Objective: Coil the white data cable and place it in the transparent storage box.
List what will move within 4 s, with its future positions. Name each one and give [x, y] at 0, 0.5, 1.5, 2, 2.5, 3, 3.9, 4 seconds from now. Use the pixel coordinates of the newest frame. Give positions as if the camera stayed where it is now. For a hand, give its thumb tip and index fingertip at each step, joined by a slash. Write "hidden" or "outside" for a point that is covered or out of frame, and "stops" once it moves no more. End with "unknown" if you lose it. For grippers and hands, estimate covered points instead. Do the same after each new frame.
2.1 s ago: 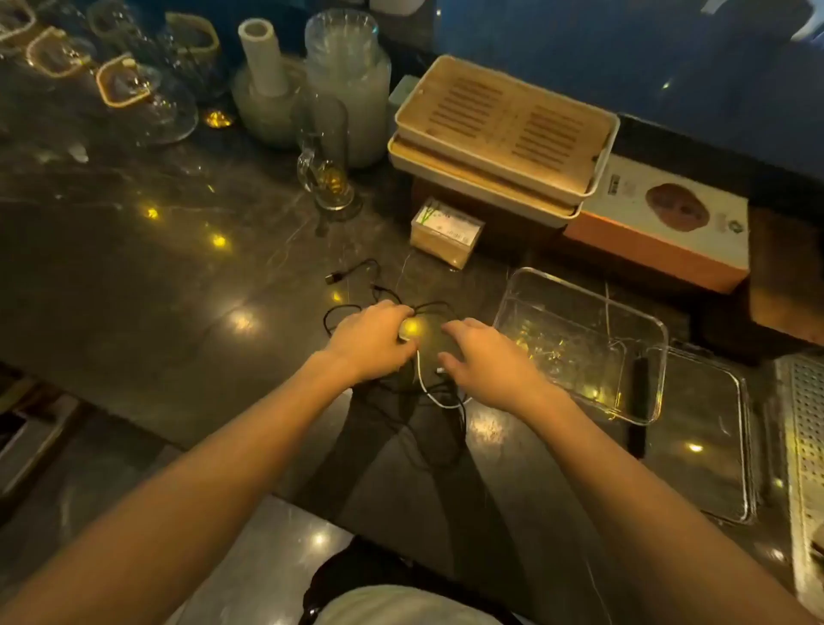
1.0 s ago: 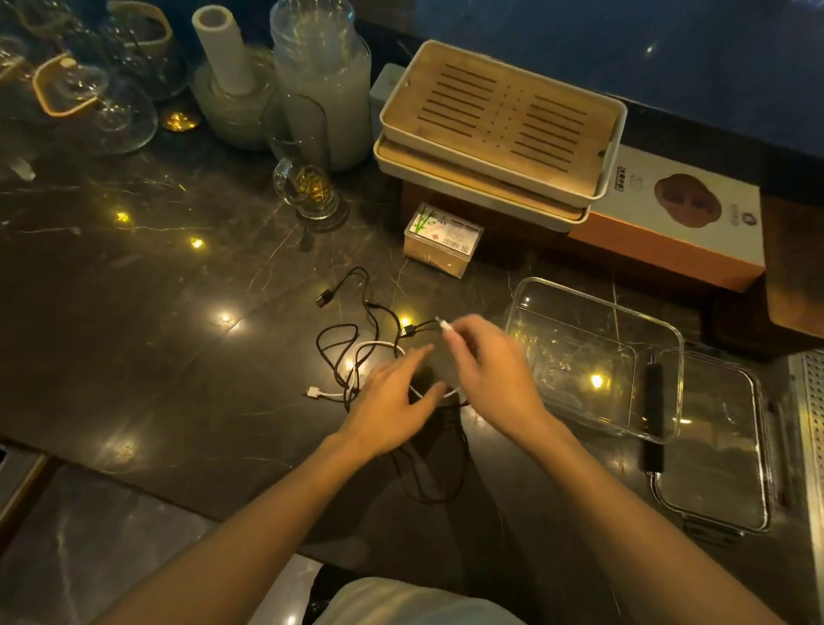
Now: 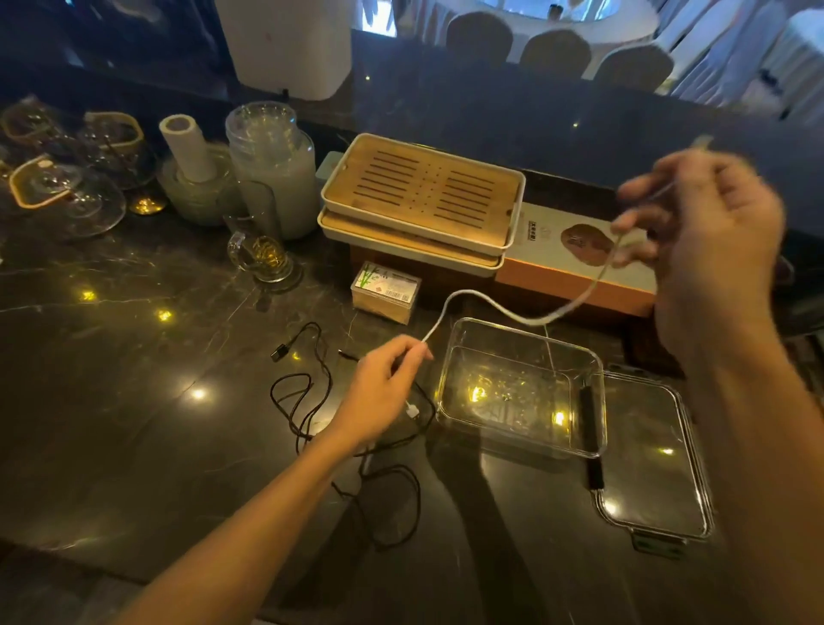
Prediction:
white data cable: [518, 317] [546, 368] [613, 307] [602, 317] [590, 362] [547, 369] [544, 399] [547, 443]
left hand: [423, 345]/[435, 357] [496, 312]/[519, 322] [550, 382]/[571, 389] [573, 349]/[605, 355] [564, 376]/[583, 370] [528, 309]/[541, 308] [567, 343]/[592, 371] [565, 352]/[583, 383]
right hand: [676, 174]/[643, 180] [524, 420]/[519, 419] [617, 300]/[598, 317] [598, 315]/[580, 335] [591, 316]/[567, 325] [552, 373]/[545, 398] [542, 373]/[543, 401] [548, 351]/[552, 383]

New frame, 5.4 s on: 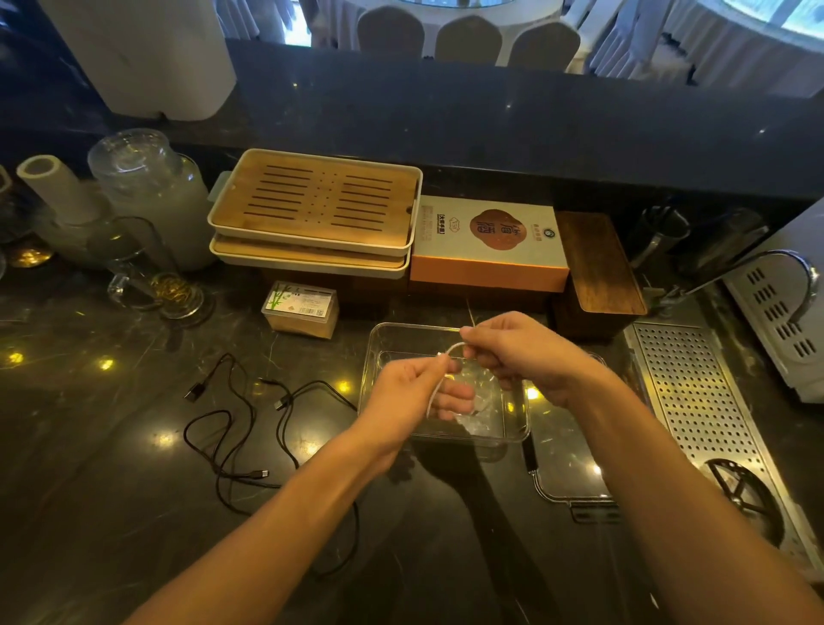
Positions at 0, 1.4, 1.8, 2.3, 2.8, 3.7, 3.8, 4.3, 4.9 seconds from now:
white data cable: [440, 378] [446, 345] [441, 356] [438, 369] [436, 358] [454, 402] [458, 399] [469, 395] [505, 418]
left hand: [443, 355]/[463, 367] [425, 318]/[446, 333] [423, 317]/[459, 329] [423, 329]/[457, 333] [433, 321]/[458, 335] [448, 410]/[442, 423] [451, 408]/[443, 424] [457, 392]/[459, 411] [494, 415]/[497, 436]
right hand: [458, 331]/[464, 363] [434, 376]/[438, 362] [457, 358]/[440, 370] [444, 374]/[432, 394] [429, 375]/[423, 388] [447, 404]/[455, 425] [452, 400]/[453, 419] [464, 394]/[461, 414] [474, 361]/[487, 382]

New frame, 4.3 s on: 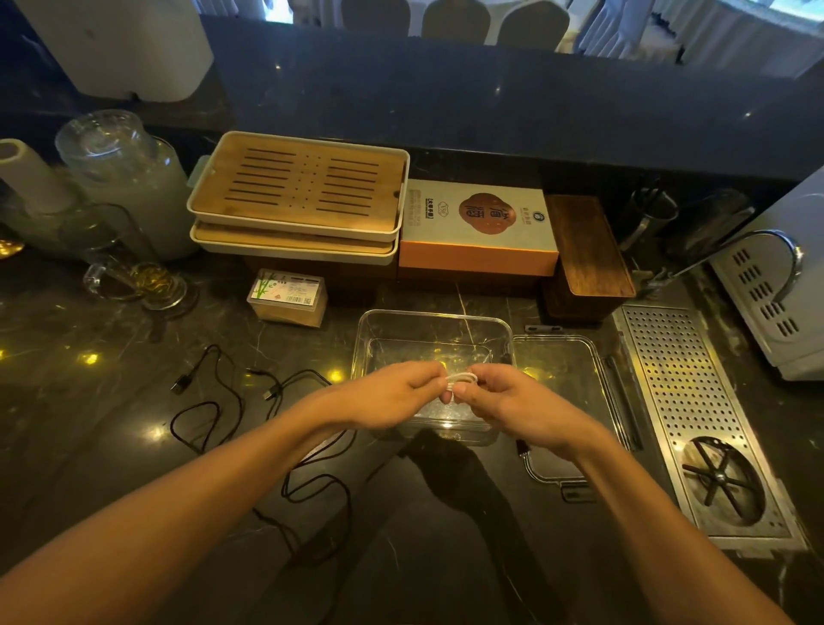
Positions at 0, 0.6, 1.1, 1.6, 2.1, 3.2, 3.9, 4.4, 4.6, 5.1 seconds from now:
white data cable: [460, 380] [495, 401] [460, 342] [491, 337] [475, 376] [479, 330] [468, 323] [486, 321] [489, 318] [493, 319]
left hand: [447, 377]/[450, 396] [484, 399]/[488, 420] [450, 342]/[447, 361] [468, 344]/[478, 363] [471, 386]/[474, 395] [462, 338]/[480, 337] [467, 332]/[475, 341] [478, 329]/[493, 318] [477, 323]/[489, 307] [480, 325]/[500, 311]
right hand: [454, 379]/[451, 399] [464, 345]/[477, 366] [450, 372]/[460, 388] [476, 336]/[475, 366] [469, 369]/[479, 386] [496, 334]/[486, 333] [474, 354]/[472, 358] [497, 336]/[485, 331] [498, 337]/[481, 329] [492, 334]/[483, 343]

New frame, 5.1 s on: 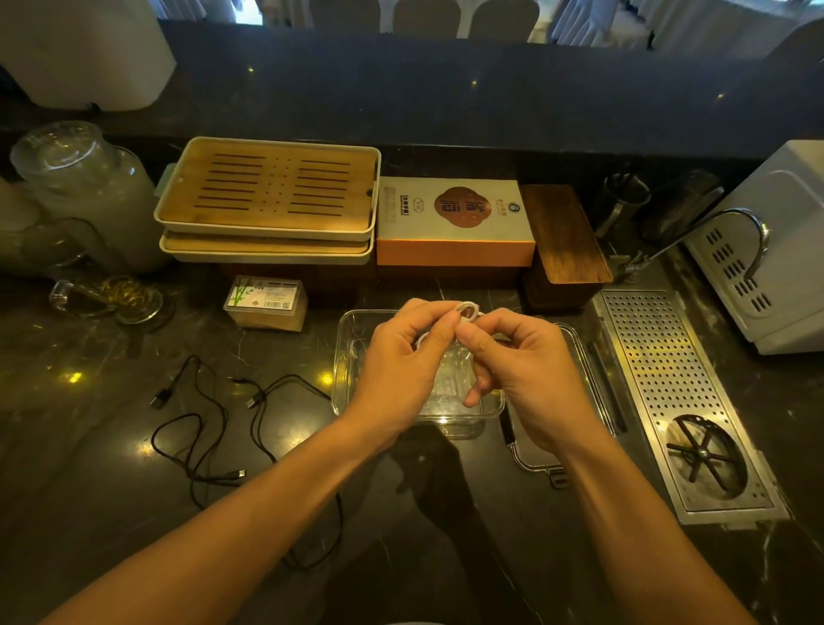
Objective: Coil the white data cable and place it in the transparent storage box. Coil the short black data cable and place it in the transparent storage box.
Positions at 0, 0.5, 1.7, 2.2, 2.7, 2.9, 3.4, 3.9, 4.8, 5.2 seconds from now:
white data cable: [465, 313] [461, 326] [443, 340] [406, 339] [373, 355] [372, 355] [367, 352] stops
short black data cable: [287, 376] [287, 376] [287, 376] [287, 376] [287, 376] [287, 376] [287, 376] [287, 376] [277, 366] [301, 350]
left hand: [452, 320]/[471, 304] [450, 328]/[463, 307] [424, 351]/[437, 339] [396, 343]/[408, 339] [376, 363]/[381, 356] [372, 359]/[380, 352] [336, 346]/[339, 340] [273, 437]/[267, 413] [243, 436]/[246, 406] [277, 372]/[286, 369]
right hand: [464, 328]/[456, 338] [461, 328]/[445, 342] [452, 306]/[440, 318] [406, 340]/[401, 348] [378, 362]/[375, 365] [377, 362]/[374, 365] [377, 342]/[375, 351] [278, 435]/[276, 421] [289, 304]/[290, 304] [330, 266]/[323, 266]

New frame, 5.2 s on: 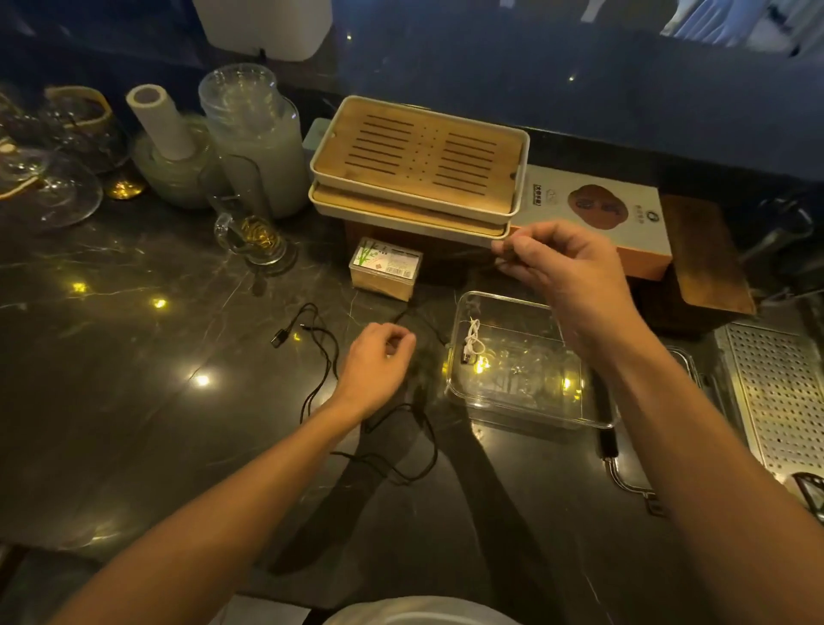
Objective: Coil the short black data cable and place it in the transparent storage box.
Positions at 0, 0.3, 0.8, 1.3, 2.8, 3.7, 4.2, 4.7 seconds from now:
short black data cable: [431, 320] [480, 343] [496, 352] [568, 358] [533, 372] [539, 368] [531, 376] [544, 354]
left hand: [410, 336]/[413, 335] [399, 322]/[402, 318] [356, 351]/[363, 338] [558, 371]/[571, 368] [571, 300]/[596, 312] [578, 300]/[618, 335] [582, 326]/[599, 355] [574, 296]/[608, 316]
right hand: [521, 243]/[513, 242] [629, 235]/[627, 222] [746, 283]/[750, 277] [613, 288]/[587, 298] [561, 369]/[550, 389] [578, 371]/[600, 389] [597, 332]/[597, 355] [563, 388]/[558, 413]

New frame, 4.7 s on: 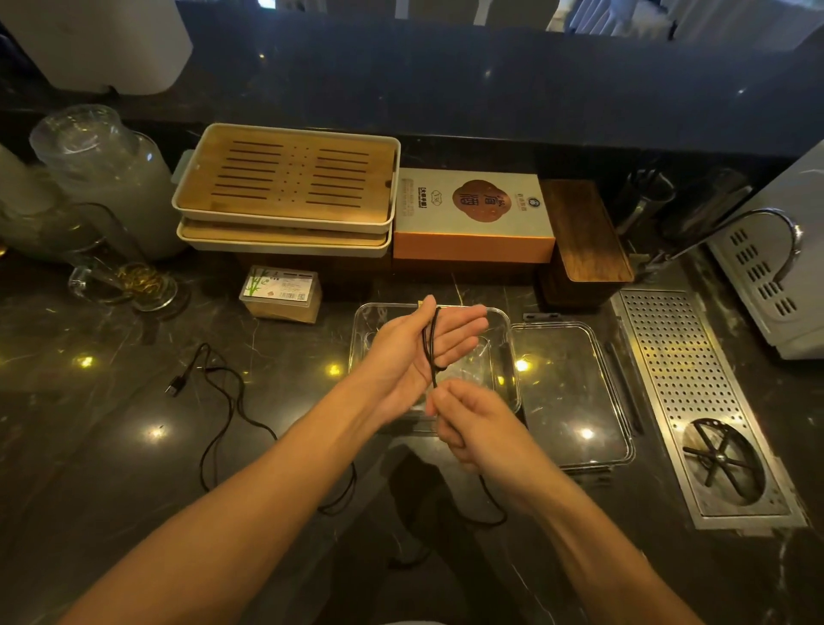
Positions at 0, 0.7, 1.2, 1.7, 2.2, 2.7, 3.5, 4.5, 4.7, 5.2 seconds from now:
short black data cable: [431, 357] [435, 390] [429, 348] [431, 350] [436, 378] [432, 350] [448, 347] [421, 359] [420, 365] [438, 366]
left hand: [433, 299]/[472, 312] [466, 354]/[489, 361] [442, 321]/[463, 335] [442, 313]/[468, 314] [460, 349]/[476, 364] [435, 319]/[460, 322] [437, 306]/[429, 336] [408, 299]/[434, 326] [412, 298]/[428, 333] [417, 291]/[447, 323]
right hand: [434, 392]/[429, 419] [462, 339]/[474, 364] [464, 322]/[461, 310] [439, 383]/[468, 421] [467, 326]/[486, 356] [444, 363]/[433, 384] [445, 361]/[440, 371] [429, 362]/[413, 362] [423, 356]/[412, 353] [442, 338]/[420, 363]

